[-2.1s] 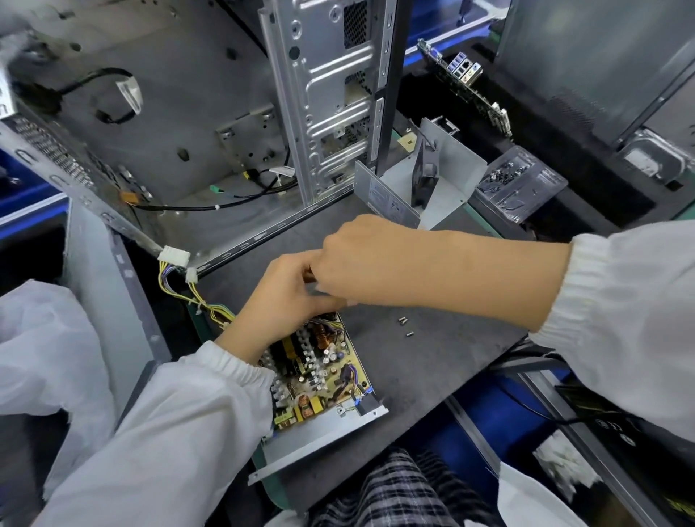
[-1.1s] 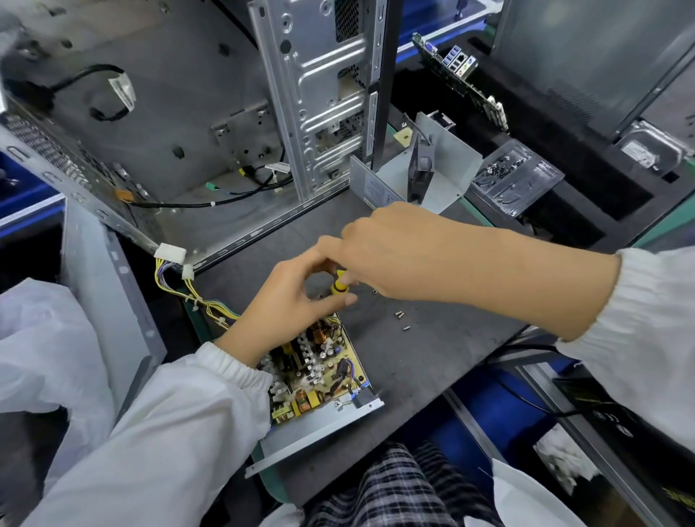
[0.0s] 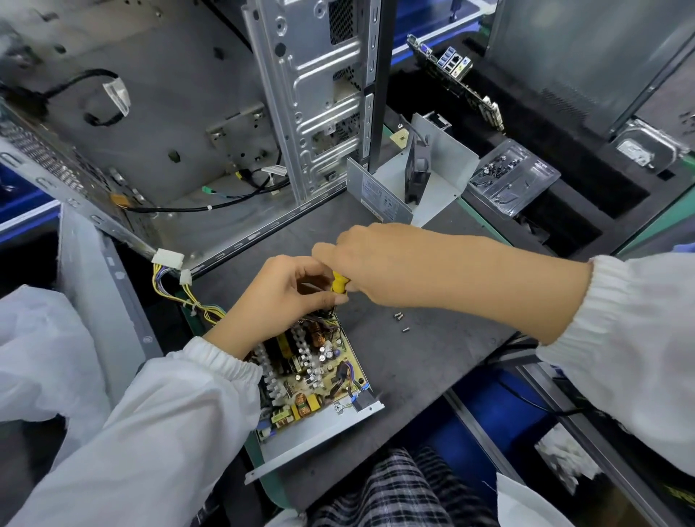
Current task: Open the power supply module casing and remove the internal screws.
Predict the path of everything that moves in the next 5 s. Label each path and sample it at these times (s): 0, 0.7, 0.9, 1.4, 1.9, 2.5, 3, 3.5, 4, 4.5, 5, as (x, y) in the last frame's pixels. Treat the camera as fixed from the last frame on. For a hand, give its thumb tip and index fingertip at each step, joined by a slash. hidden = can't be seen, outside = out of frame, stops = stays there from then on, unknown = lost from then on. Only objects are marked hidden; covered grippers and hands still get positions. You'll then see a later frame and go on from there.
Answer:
yellow and black screwdriver: (340, 285) (361, 285) (382, 278) (269, 362) (227, 414) (23, 514) outside outside outside outside outside
left hand: (346, 300)/(349, 285) (345, 284)/(349, 269) (309, 310)/(307, 269) (201, 380)/(204, 380) (191, 353)/(184, 338) outside outside outside outside outside outside
right hand: (343, 282)/(330, 257) (366, 277)/(367, 265) (396, 271)/(400, 266) (287, 367)/(295, 353) (245, 426)/(236, 435) (43, 526)/outside outside outside outside outside outside

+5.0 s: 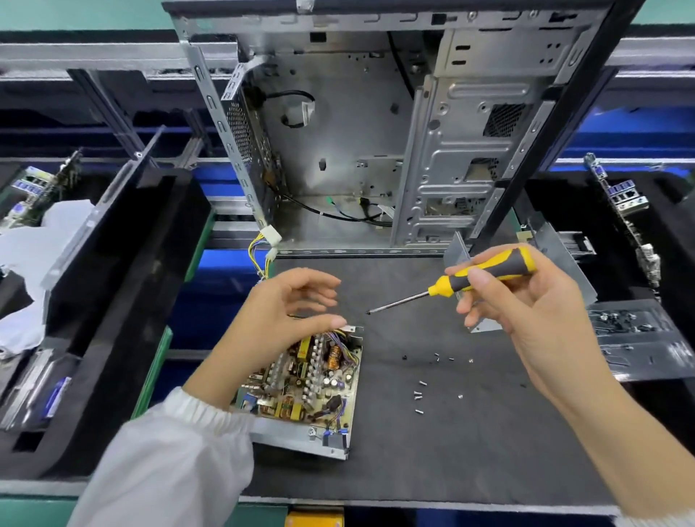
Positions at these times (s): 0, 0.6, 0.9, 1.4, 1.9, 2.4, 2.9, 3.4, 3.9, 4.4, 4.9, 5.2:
yellow and black screwdriver: (450, 285) (392, 330) (384, 331) (376, 332) (366, 321) (377, 320) (373, 317) (361, 326) (373, 314) (384, 312) (370, 327) (369, 322)
open power supply with circuit board: (303, 382) (304, 403) (302, 402) (301, 397) (301, 393) (308, 390) stops
small black screw: (369, 312) (352, 343) (349, 344) hidden hidden hidden hidden hidden hidden hidden hidden hidden
left hand: (345, 324)/(343, 283) (328, 333)/(341, 326) (328, 340)/(332, 338) (326, 336)/(333, 335) (326, 339)/(332, 334) (361, 338)/(355, 309) (374, 341)/(374, 323) (358, 342)/(357, 342) (376, 334)/(366, 336) (384, 340)/(380, 317) (380, 342)/(374, 336) (371, 333)/(381, 316)
right hand: (476, 273)/(474, 273) (395, 330)/(399, 322) (382, 331)/(389, 323) (374, 330)/(382, 323) (352, 315)/(379, 306) (344, 325)/(382, 314) (363, 322)/(368, 311) (356, 331)/(355, 316) (357, 328)/(366, 292) (356, 329)/(405, 307) (342, 307)/(380, 294) (381, 303)/(362, 297)

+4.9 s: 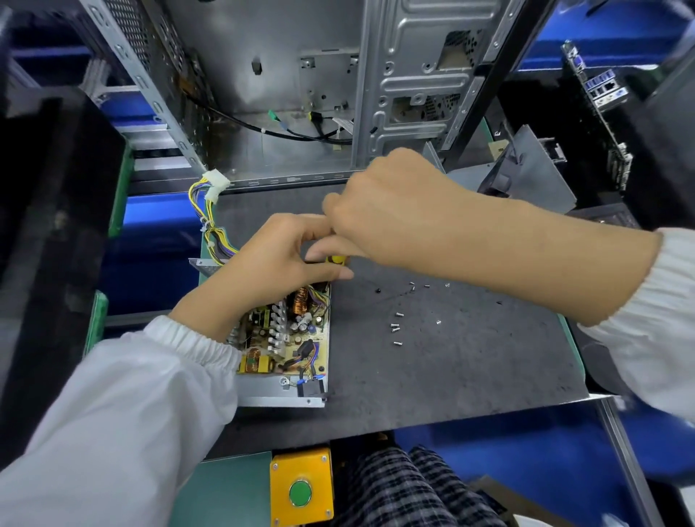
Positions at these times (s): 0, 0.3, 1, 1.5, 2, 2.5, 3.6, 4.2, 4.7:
yellow and black screwdriver: (338, 258) (336, 252) (336, 252) (326, 254) (330, 254) (326, 252) (328, 253) (330, 270) (336, 263)
left hand: (351, 275)/(344, 268) (339, 266)/(350, 244) (345, 272)/(338, 247) (348, 271)/(347, 259) (345, 271)/(345, 260) (342, 268)/(331, 244) (329, 267)/(337, 245) (316, 272)/(333, 267) (327, 279)/(331, 258)
right hand: (301, 236)/(346, 217) (349, 228)/(325, 222) (305, 230)/(372, 211) (302, 224)/(359, 214) (319, 201)/(358, 208) (292, 222)/(354, 207) (333, 228)/(310, 211) (326, 230)/(330, 225) (317, 243)/(362, 231)

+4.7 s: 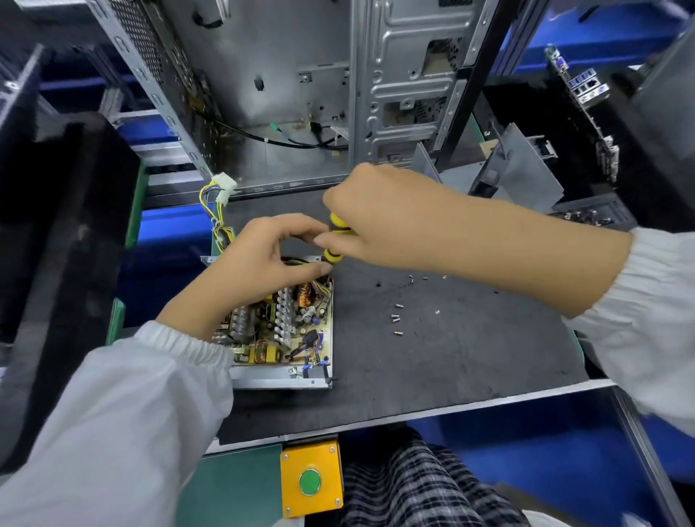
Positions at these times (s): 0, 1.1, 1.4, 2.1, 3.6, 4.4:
yellow and black screwdriver: (333, 250) (379, 231) (360, 236) (335, 241) (339, 235) (349, 231)
open power supply with circuit board: (279, 327) (326, 338) (328, 339) (328, 342) (325, 334) (325, 334)
left hand: (328, 270)/(331, 250) (326, 257)/(315, 270) (316, 264)/(292, 289) (313, 265)/(299, 287) (362, 246)/(359, 216) (352, 232)/(341, 189)
right hand: (315, 232)/(355, 219) (369, 226)/(370, 218) (353, 226)/(356, 223) (339, 225)/(351, 222) (308, 206)/(335, 198) (338, 196)/(321, 197)

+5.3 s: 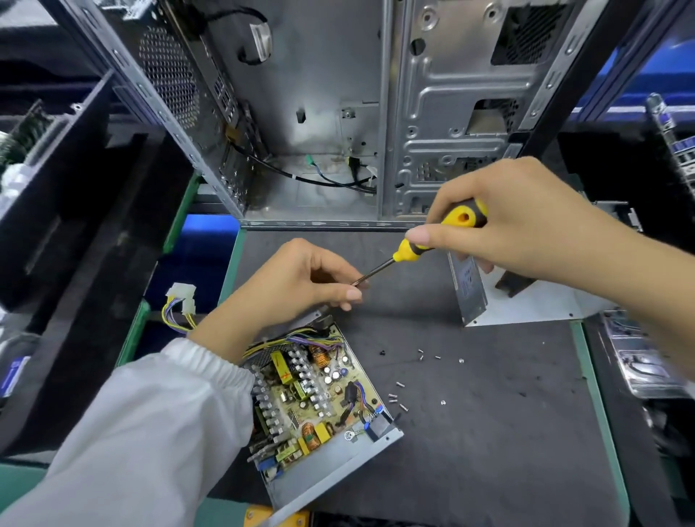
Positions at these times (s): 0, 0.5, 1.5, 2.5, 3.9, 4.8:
yellow and black screwdriver: (413, 248) (412, 315) (401, 317) (348, 330) (387, 286) (394, 254)
left hand: (356, 298)/(361, 287) (345, 298)/(346, 296) (342, 311)/(339, 308) (322, 383)/(315, 337) (362, 282)/(364, 326) (270, 244)/(300, 259)
right hand: (407, 235)/(429, 242) (415, 326)/(426, 314) (389, 325)/(419, 336) (334, 344)/(340, 337) (344, 305)/(358, 305) (377, 273)/(386, 257)

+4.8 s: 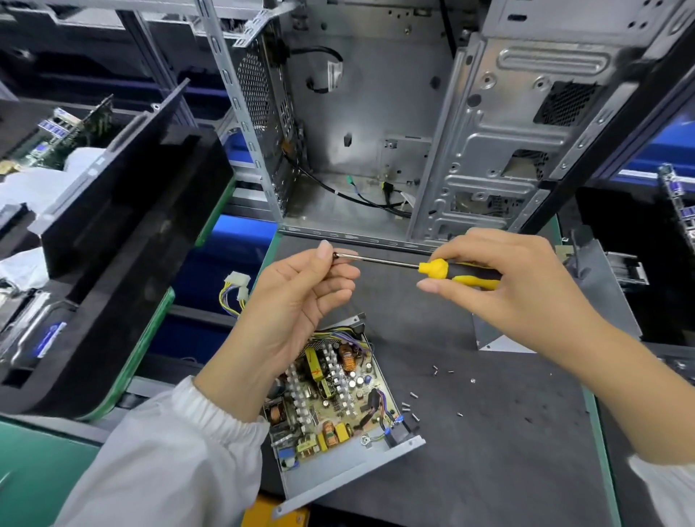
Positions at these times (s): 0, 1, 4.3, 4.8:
yellow and black screwdriver: (438, 268) (418, 302) (372, 432) (362, 440)
left hand: (330, 246)/(355, 262) (314, 279)/(345, 294) unknown
right hand: (423, 281)/(428, 270) (407, 321)/(416, 326) (370, 402)/(395, 392) (367, 410)/(367, 387)

